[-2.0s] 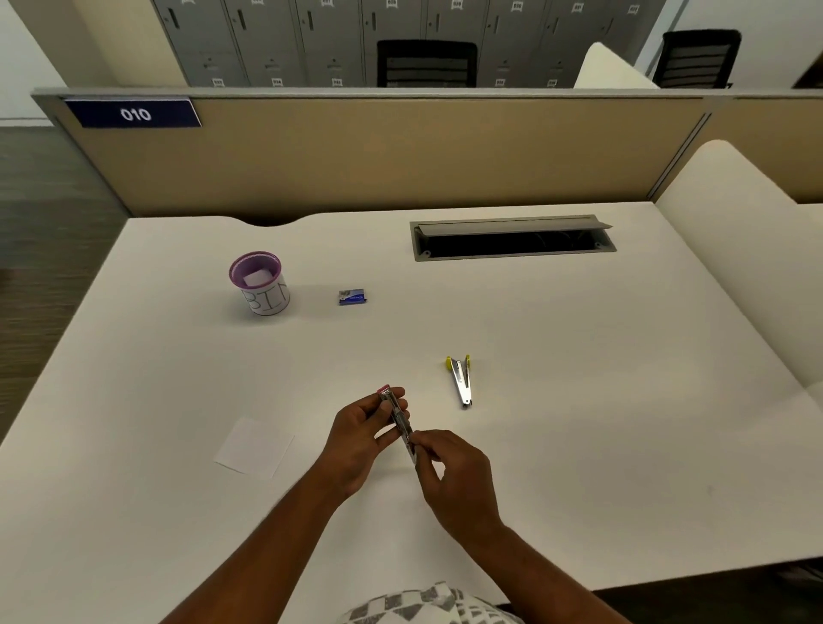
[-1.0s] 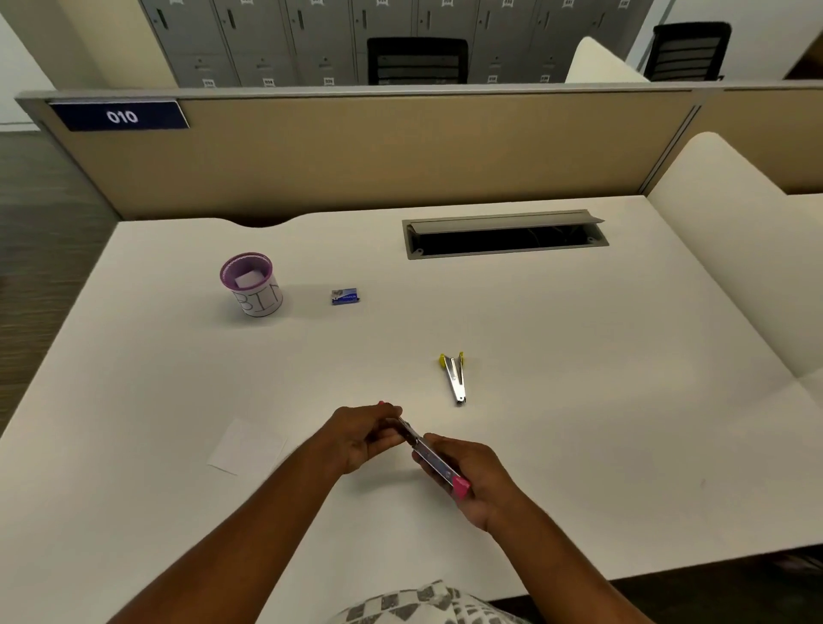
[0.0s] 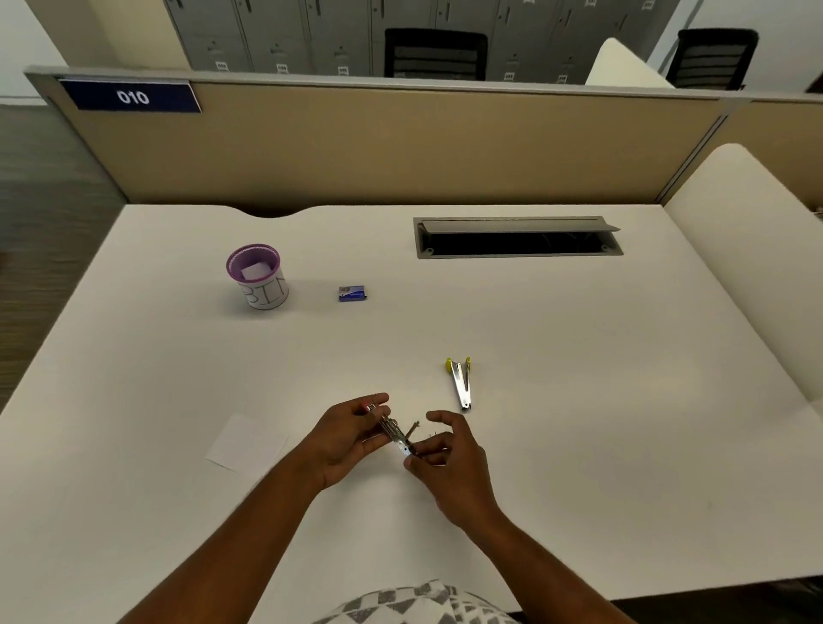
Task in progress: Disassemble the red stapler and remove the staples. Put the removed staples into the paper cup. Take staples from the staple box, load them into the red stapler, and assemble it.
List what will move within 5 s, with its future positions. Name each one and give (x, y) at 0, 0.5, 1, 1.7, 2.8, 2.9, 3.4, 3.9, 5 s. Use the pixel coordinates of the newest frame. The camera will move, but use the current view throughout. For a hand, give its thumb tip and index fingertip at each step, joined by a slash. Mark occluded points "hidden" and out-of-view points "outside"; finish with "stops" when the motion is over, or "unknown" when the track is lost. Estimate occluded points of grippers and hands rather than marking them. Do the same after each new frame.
red stapler: (403, 443) (414, 365) stops
blue staple box: (352, 293) (352, 293) (352, 293) (352, 293) (352, 293) (352, 293) (352, 293) (346, 291) (369, 390)
left hand: (382, 412)/(389, 400) (351, 398)/(340, 368) (349, 410)/(328, 373) (350, 410)/(328, 373) (288, 370)/(259, 335) (288, 368)/(258, 334) (286, 369)/(257, 334) (285, 366)/(258, 335) (348, 388)/(366, 377)
right hand: (405, 461)/(424, 420) (424, 381)/(422, 359) (426, 385)/(429, 368) (431, 435)/(427, 433) (269, 259)/(273, 262) (259, 246)/(264, 252) (305, 242)/(305, 251) (342, 302)/(348, 279) (380, 400)/(376, 372)

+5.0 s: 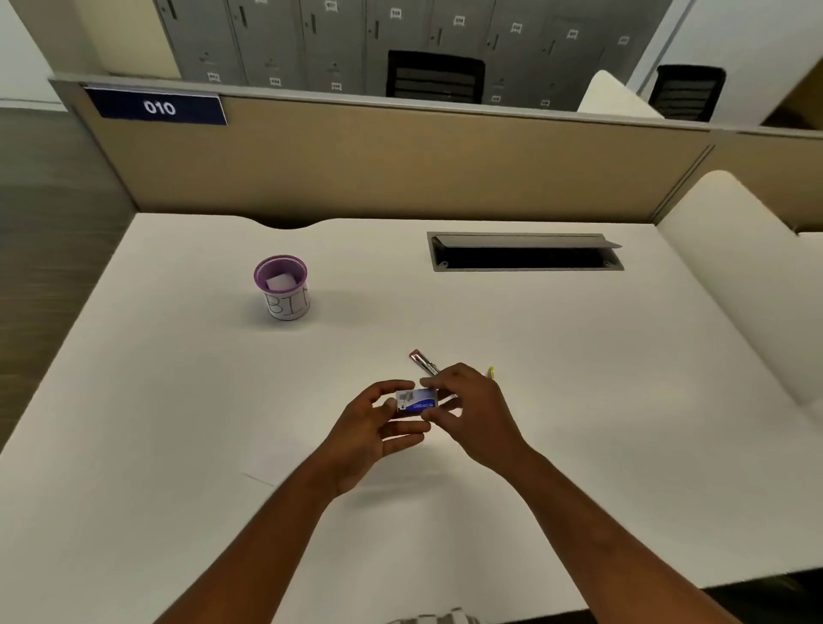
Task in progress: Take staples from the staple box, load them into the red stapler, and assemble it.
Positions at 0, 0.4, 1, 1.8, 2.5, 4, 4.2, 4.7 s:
blue staple box: (417, 400) (444, 426) (437, 434) (436, 441) (430, 452) (423, 466) (433, 466) (436, 470)
left hand: (396, 398)/(412, 387) (426, 422)/(434, 413) (423, 430)/(425, 419) (435, 437)/(436, 426) (432, 447)/(435, 435) (420, 459)/(425, 447) (431, 462)/(435, 450) (435, 466)/(444, 451)
right hand: (426, 410)/(422, 382) (449, 440)/(454, 409) (458, 429)/(456, 414) (466, 434)/(465, 422) (464, 443)/(458, 439) (509, 458)/(500, 454) (476, 449)/(467, 448) (457, 462)/(460, 457)

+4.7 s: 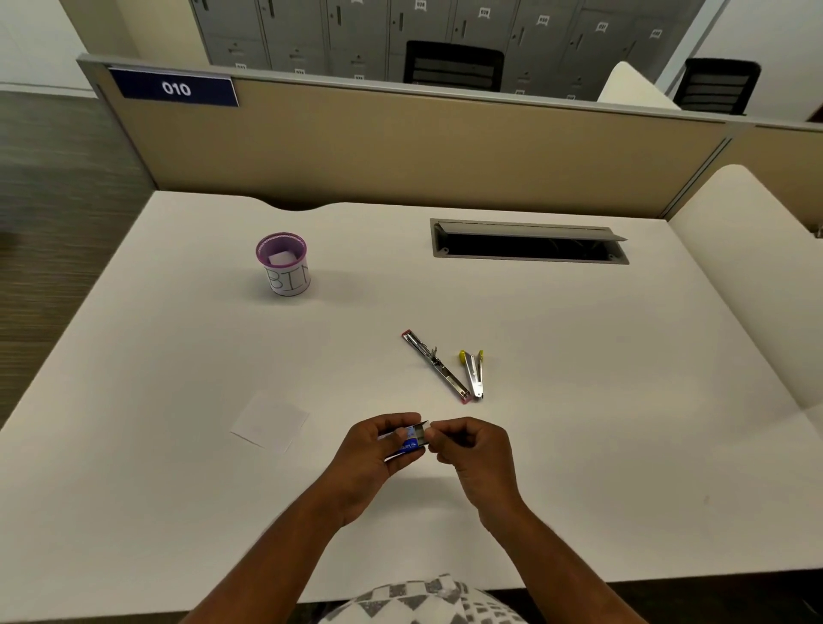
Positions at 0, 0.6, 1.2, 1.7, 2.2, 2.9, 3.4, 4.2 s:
red stapler: (436, 365) (436, 365) (436, 365) (436, 365) (436, 365) (436, 365) (432, 361) (404, 431)
blue staple box: (410, 439) (401, 447) (399, 387) (359, 324) (350, 287) (355, 282) stops
left hand: (408, 433)/(418, 421) (398, 441)/(407, 421) (322, 399)/(318, 379) (340, 374)/(318, 333) (339, 376)/(318, 336) (337, 372)/(314, 333) (345, 388)/(331, 355) (393, 407)/(402, 407)
right hand: (429, 430)/(432, 426) (414, 445)/(414, 437) (408, 394)/(404, 387) (361, 335)/(361, 332) (350, 287)/(346, 293) (414, 329)/(413, 324) (439, 386)/(445, 366) (410, 451)/(411, 438)

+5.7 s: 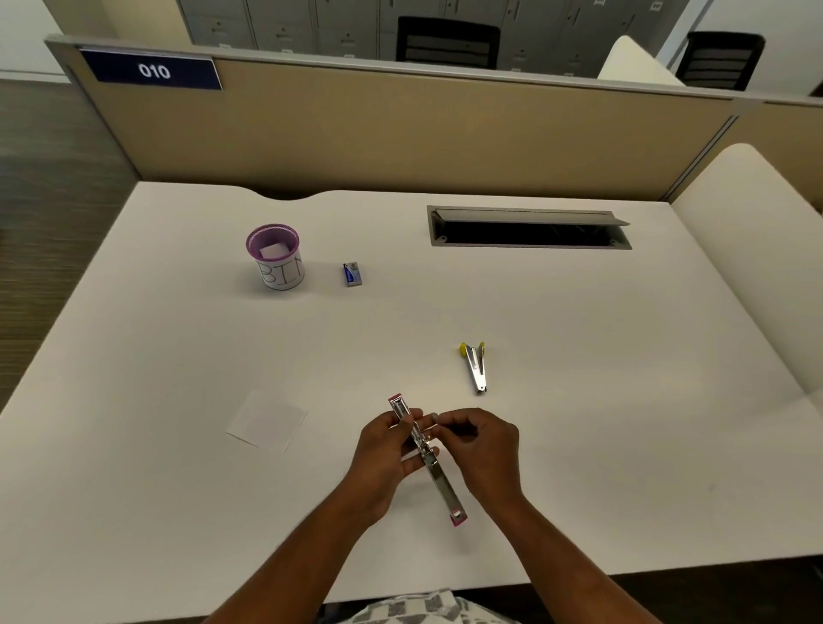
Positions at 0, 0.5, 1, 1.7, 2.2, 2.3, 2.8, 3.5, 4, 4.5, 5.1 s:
red stapler: (428, 458) (434, 437) (421, 382) (420, 388) (427, 426) (426, 432) (419, 433) (419, 429) (423, 419) (432, 414) (430, 410)
short strip of staples: (433, 418) (438, 398) (437, 386) (429, 395) (436, 415) (435, 423) hidden hidden hidden hidden hidden
left hand: (410, 417)/(421, 416) (405, 395)/(422, 398) (422, 376)/(434, 372) (418, 382)/(432, 380) (422, 421)/(437, 416) (425, 430)/(433, 423) (423, 429)/(440, 425) (403, 398)/(416, 402) (423, 413)/(438, 402) (441, 427)/(447, 405) (429, 429)/(436, 409)
right hand: (435, 432)/(439, 419) (441, 408)/(443, 398) (443, 400)/(444, 388) (429, 404)/(434, 385) (433, 421)/(439, 413) (429, 423)/(438, 416) (431, 427)/(437, 427) (425, 432)/(433, 427) (441, 415)/(436, 404) (435, 407)/(434, 385) (431, 411)/(425, 389)

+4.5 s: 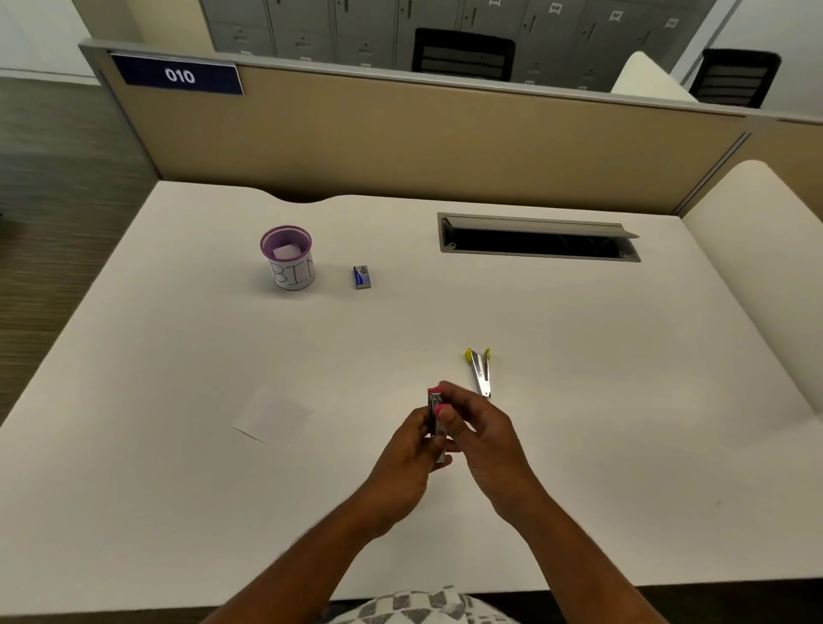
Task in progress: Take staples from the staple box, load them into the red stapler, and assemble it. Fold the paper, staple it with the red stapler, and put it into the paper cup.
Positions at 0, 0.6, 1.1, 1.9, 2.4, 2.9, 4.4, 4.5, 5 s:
small white paper: (273, 419) (273, 419) (273, 419) (273, 419) (269, 416) (313, 405) (427, 419) (428, 418) (441, 442)
left hand: (445, 429)/(452, 408) (433, 430)/(441, 411) (429, 435)/(441, 408) (300, 424)/(295, 394) (289, 437)/(251, 412) (322, 417)/(317, 413) (401, 421)/(399, 414) (402, 421)/(400, 414) (414, 430)/(419, 425)
right hand: (440, 409)/(439, 387) (435, 412)/(430, 391) (427, 419)/(427, 390) (433, 414)/(447, 409) (430, 422)/(453, 402) (417, 418)/(424, 389) (442, 416)/(440, 410) (442, 417)/(441, 410) (422, 415)/(422, 417)

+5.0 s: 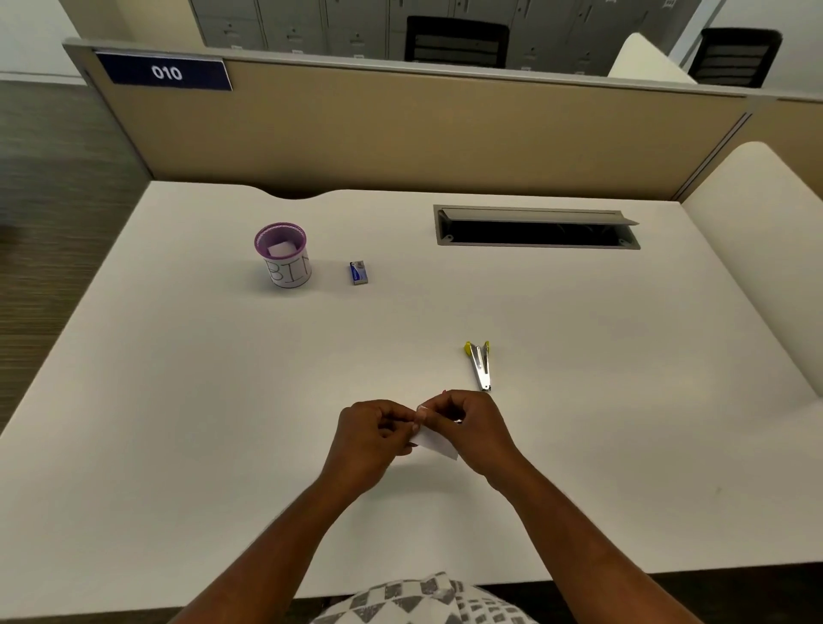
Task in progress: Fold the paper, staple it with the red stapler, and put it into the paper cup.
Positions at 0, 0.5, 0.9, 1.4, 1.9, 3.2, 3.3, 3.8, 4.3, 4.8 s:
red stapler: (439, 402) (439, 402) (439, 402) (439, 402) (439, 402) (434, 453) (429, 455) (426, 445) stops
small white paper: (435, 440) (413, 430) (402, 441) (379, 415) (396, 424) (380, 419) (386, 418) (417, 426) (402, 428) (405, 435)
left hand: (413, 426)/(417, 421) (409, 411)/(407, 407) (395, 407)/(401, 412) (358, 388)/(366, 390) (390, 397)/(398, 421) (372, 416)/(371, 409) (376, 415)/(375, 408) (405, 424)/(407, 419) (417, 424)/(407, 415) (407, 412)/(410, 415)
right hand: (420, 411)/(420, 412) (416, 402)/(414, 406) (409, 417)/(409, 419) (448, 403)/(449, 409) (426, 424)/(426, 423) (441, 450)/(432, 447) (435, 453)/(427, 447) (432, 442)/(426, 439) (432, 440)/(424, 442) (433, 440)/(424, 434)

